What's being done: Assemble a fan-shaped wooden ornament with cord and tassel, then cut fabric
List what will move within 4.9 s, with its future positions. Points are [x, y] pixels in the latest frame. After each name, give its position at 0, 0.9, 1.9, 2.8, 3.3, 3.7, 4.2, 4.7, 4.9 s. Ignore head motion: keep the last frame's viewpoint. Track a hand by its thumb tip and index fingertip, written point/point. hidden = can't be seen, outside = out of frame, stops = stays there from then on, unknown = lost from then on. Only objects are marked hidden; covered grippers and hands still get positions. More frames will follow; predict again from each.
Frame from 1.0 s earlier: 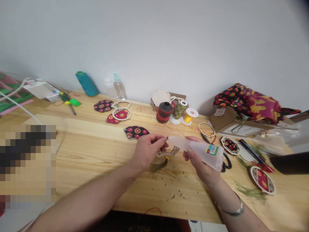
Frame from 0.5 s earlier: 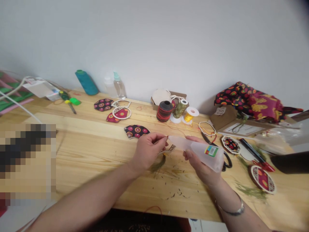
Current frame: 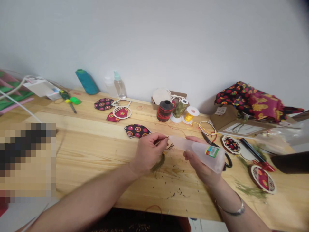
translucent white glue bottle: [201, 151] [202, 153] [201, 151] [200, 148] [224, 124] [214, 105] [206, 106] stops
right hand: [186, 151]/[187, 139] [185, 151]/[187, 141] [185, 151]/[187, 139] [184, 152]/[186, 137] [228, 132]/[224, 113] [207, 113]/[211, 115] [200, 113]/[204, 114] [220, 122]/[219, 135] [196, 132]/[192, 131]

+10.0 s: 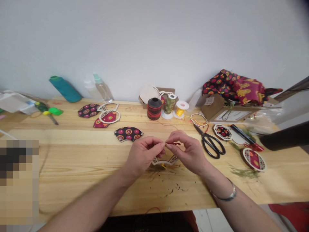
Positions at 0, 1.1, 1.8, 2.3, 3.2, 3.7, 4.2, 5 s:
right hand: [168, 145]/[167, 145] [170, 142]/[168, 144] [170, 144]/[168, 144] [177, 138]/[172, 136] [168, 144]/[169, 146] [167, 143]/[167, 145] [167, 144]/[168, 146] [168, 139]/[167, 145]

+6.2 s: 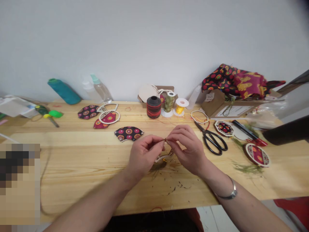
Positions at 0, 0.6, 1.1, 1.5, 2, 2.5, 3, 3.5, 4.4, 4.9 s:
fan-shaped wooden frame with red cord and tassel: [164, 153] [165, 154] [165, 154] [160, 142] [161, 144] [164, 151] stops
left hand: [164, 143]/[166, 144] [165, 142]/[166, 143] [164, 140]/[164, 144] [156, 131]/[156, 137] [157, 132]/[158, 138] [163, 139]/[164, 144] [164, 141]/[166, 145] [165, 143]/[165, 144] [166, 142]/[167, 144] [167, 144]/[168, 146]
right hand: [170, 141]/[166, 142] [170, 140]/[168, 141] [170, 142]/[169, 136] [172, 132]/[171, 139] [169, 137]/[169, 140] [169, 140]/[168, 138] [170, 141]/[169, 142] [170, 141]/[170, 143] [173, 141]/[167, 143] [177, 140]/[169, 131]

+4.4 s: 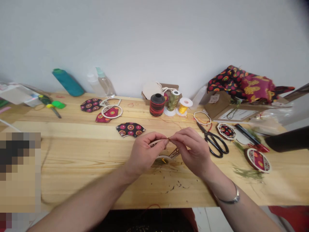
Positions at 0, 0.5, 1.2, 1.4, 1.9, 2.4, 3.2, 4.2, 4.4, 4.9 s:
right hand: [175, 140]/[170, 141] [180, 139]/[172, 129] [173, 141]/[171, 143] [172, 139]/[171, 142] [173, 140]/[171, 138] [172, 140]/[170, 141] [172, 141]/[171, 142] [174, 139]/[172, 137] [172, 140]/[171, 137] [171, 141]/[170, 142]

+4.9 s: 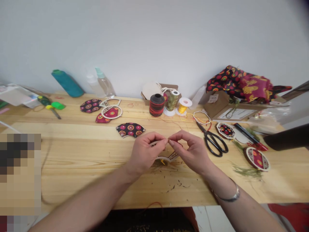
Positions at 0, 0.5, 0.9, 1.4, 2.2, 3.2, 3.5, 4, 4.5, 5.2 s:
fan-shaped wooden frame with red cord and tassel: [165, 152] [166, 153] [166, 154] [167, 154] [167, 151] [169, 158] stops
left hand: [168, 140]/[167, 144] [167, 140]/[167, 146] [168, 141]/[167, 145] [168, 142]/[168, 146] [165, 137]/[163, 141] [170, 145]/[169, 148] [169, 145]/[168, 150] [169, 144]/[168, 149] [170, 146]/[169, 148] [174, 147]/[170, 149]

